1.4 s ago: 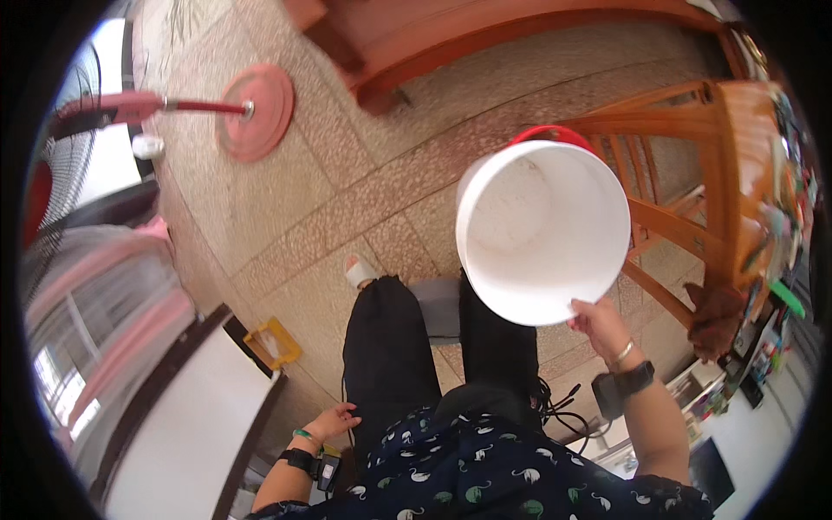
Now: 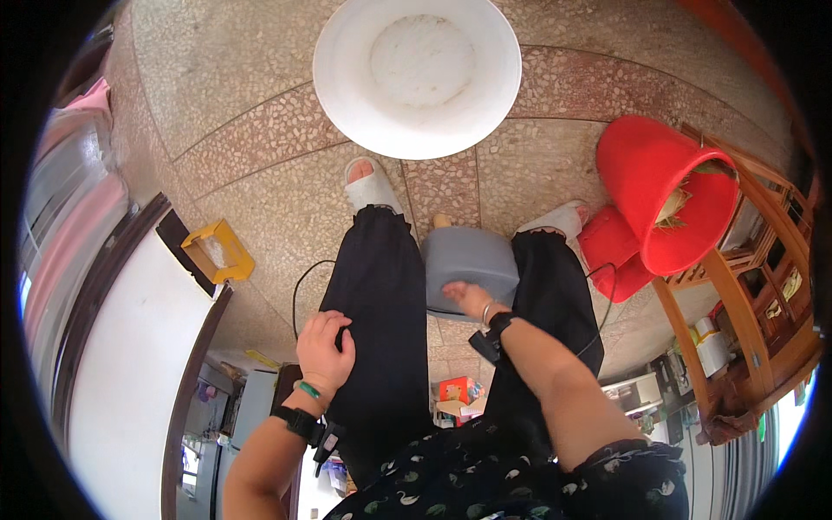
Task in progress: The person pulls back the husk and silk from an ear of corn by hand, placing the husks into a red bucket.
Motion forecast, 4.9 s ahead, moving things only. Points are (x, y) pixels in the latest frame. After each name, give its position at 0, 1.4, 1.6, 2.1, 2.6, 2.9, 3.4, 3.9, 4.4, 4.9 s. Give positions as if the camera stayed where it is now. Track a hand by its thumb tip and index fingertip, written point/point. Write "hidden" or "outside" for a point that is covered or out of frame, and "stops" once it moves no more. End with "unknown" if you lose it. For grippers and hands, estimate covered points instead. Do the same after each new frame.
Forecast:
white plastic bucket: (417, 71) (417, 61) (432, 54) (580, 65) stops
red plastic bucket: (666, 192) (666, 192) (666, 192) (666, 192) (654, 185) (588, 198) (454, 181) (426, 147) (416, 165) (416, 165)
left hand: (344, 333)/(345, 325) (301, 220)/(300, 216) (300, 220)/(296, 218) (313, 194)/(309, 192) (332, 182)/(327, 177) (344, 180)/(338, 174) (302, 230)/(297, 227) (340, 301)/(329, 277) (439, 519)/(462, 515) outside
right hand: (452, 296)/(444, 291) (425, 123)/(408, 123) (434, 109)/(418, 104) (581, 120)/(605, 96) (597, 168)/(601, 165) (502, 206)/(509, 196) (453, 241)/(450, 231) (453, 218)/(433, 199) unknown

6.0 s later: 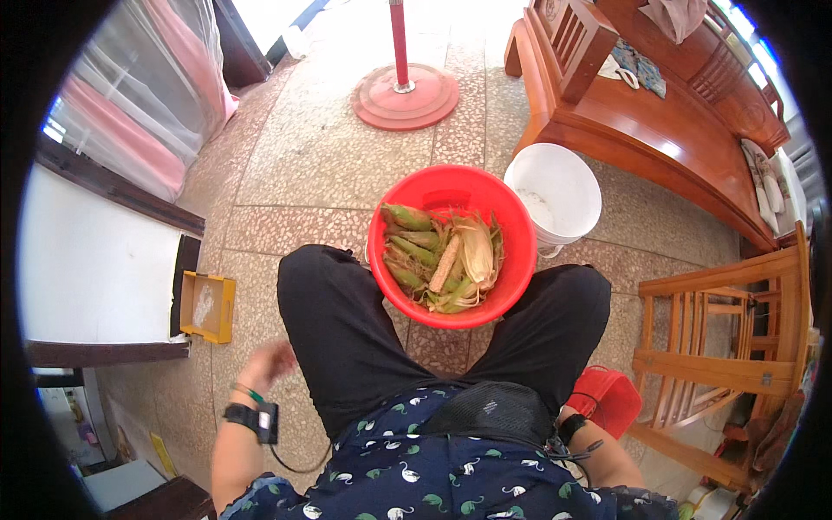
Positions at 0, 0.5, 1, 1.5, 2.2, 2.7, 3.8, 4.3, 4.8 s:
left hand: (281, 343)/(291, 349) (340, 402)/(350, 403) (316, 375)/(327, 386) (301, 365)/(316, 380) (263, 316)/(277, 341) (368, 136)/(386, 162) (378, 147)/(391, 149) (375, 147)/(389, 150) (385, 149)/(397, 153)
right hand: (538, 401)/(531, 405) (547, 408)/(541, 411) (544, 401)/(538, 404) (542, 398)/(535, 400) (538, 400)/(531, 402) (545, 402)/(537, 403) (437, 262)/(443, 258) (468, 284)/(467, 276) (431, 249)/(425, 241)

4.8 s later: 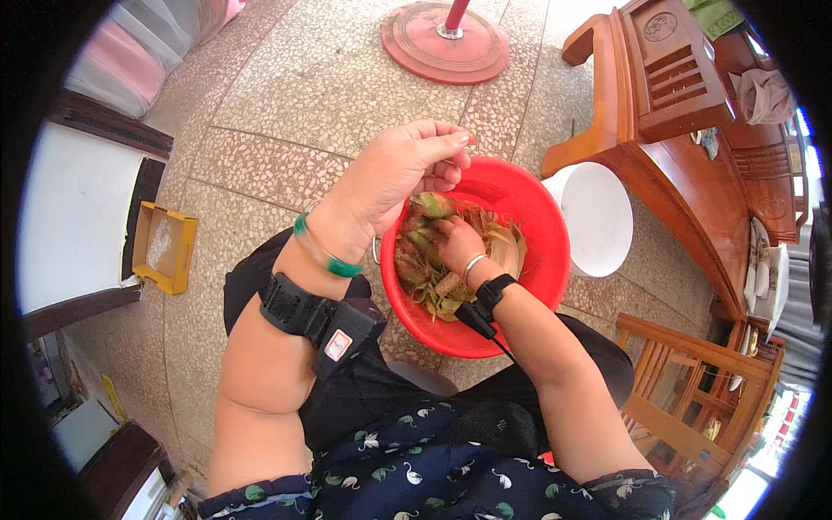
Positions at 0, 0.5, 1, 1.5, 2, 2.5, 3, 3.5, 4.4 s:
ear of corn: (424, 244) (424, 244) (420, 255) (505, 246) (496, 299) (484, 292) (486, 277) (496, 274) (509, 236)
left hand: (460, 137)/(471, 145) (465, 143)/(472, 150) (482, 154)/(484, 160) (493, 191)/(493, 189) (511, 249)/(504, 238) (494, 244)/(485, 239) (487, 218)/(484, 221) (505, 234)/(510, 225) (517, 233)/(502, 224)
right hand: (442, 239)/(435, 227) (458, 241)/(454, 228) (434, 247)/(429, 235) (551, 236)/(548, 221) (516, 256)/(510, 249) (499, 257)/(501, 251) (520, 242)/(505, 250) (494, 264)/(482, 285) (497, 275)/(483, 294)

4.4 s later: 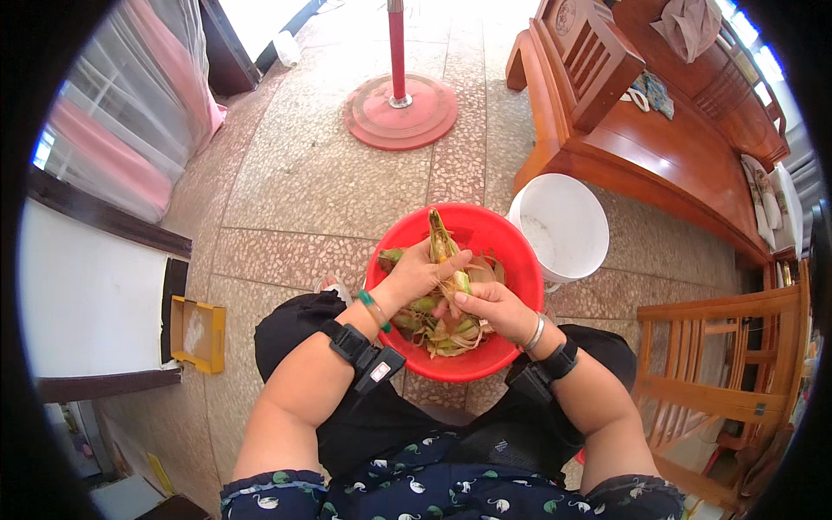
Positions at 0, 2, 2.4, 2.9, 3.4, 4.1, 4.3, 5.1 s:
ear of corn: (446, 259) (442, 255) (423, 225) (420, 227) (428, 257) (452, 266) (456, 274) (448, 273)
left hand: (469, 257)/(459, 255) (464, 233)/(446, 231) (458, 231)/(438, 215) (440, 216)/(432, 209) (446, 228)/(442, 232) (472, 286)/(454, 253) (476, 301)/(458, 265) (458, 261)/(460, 248)
right hand: (459, 296)/(453, 316) (441, 276)/(422, 290) (447, 274)/(438, 277) (438, 312)/(436, 301) (433, 358)/(430, 346) (482, 243)/(477, 229) (474, 246)/(467, 246) (486, 247)/(473, 247)

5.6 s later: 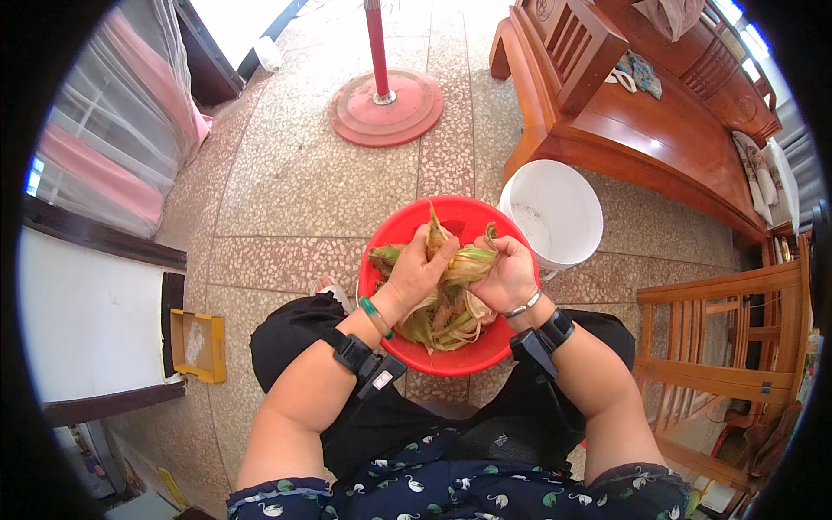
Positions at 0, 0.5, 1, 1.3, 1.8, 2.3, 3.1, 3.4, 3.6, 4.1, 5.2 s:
ear of corn: (439, 252) (417, 240) (407, 244) (428, 253) (415, 238) (385, 236) (446, 272) (452, 271) (453, 266) (439, 251) (415, 261)
left hand: (455, 245)/(448, 237) (435, 224)/(428, 224) (421, 226)/(405, 220) (450, 252)/(434, 242) (431, 217)/(413, 213) (376, 183)/(381, 194) (459, 270)/(458, 252) (470, 277)/(464, 254) (470, 280)/(461, 250) (460, 268)/(447, 236) (432, 274)/(427, 250)
right hand: (493, 240)/(484, 246) (501, 256)/(503, 273) (478, 289)/(470, 288) (456, 272)/(454, 263) (428, 293)/(427, 291) (438, 320)/(444, 315) (439, 262)/(456, 251) (455, 247)/(460, 260) (463, 234)/(456, 256) (499, 207)/(498, 228) (445, 256)/(442, 260)

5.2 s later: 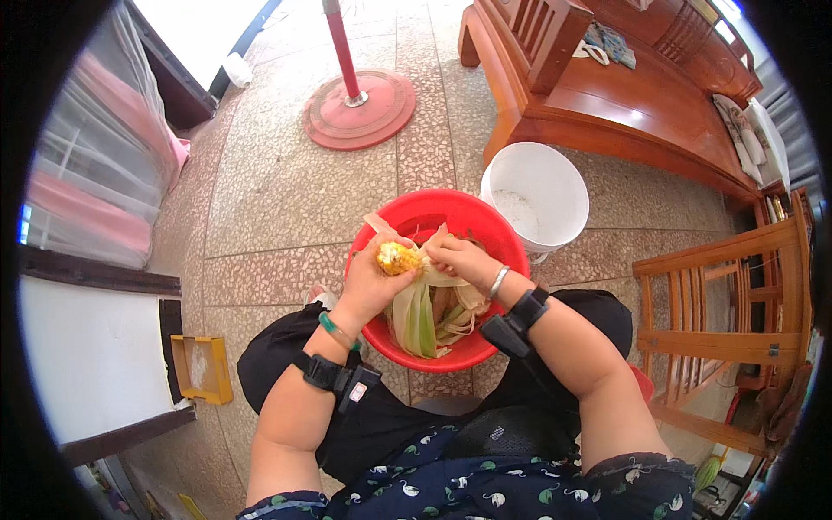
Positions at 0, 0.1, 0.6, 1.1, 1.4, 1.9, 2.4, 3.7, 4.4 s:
ear of corn: (399, 260) (401, 264) (415, 274) (421, 271) (419, 243) (406, 236) (419, 244) (405, 232) (403, 246)
left hand: (416, 272)/(408, 248) (419, 277)/(413, 251) (425, 286)/(427, 261) (436, 289)/(435, 260) (438, 259)/(429, 237) (428, 237)/(428, 231) (446, 254)/(434, 232) (433, 232)/(418, 211) (416, 230)/(419, 239)
right hand: (429, 251)/(427, 255) (426, 247)/(425, 255) (444, 242)/(445, 254) (429, 307)/(430, 292) (423, 289)/(426, 289) (425, 298)/(440, 292) (440, 248)/(430, 250) (425, 290)/(427, 266) (430, 311)/(435, 294)

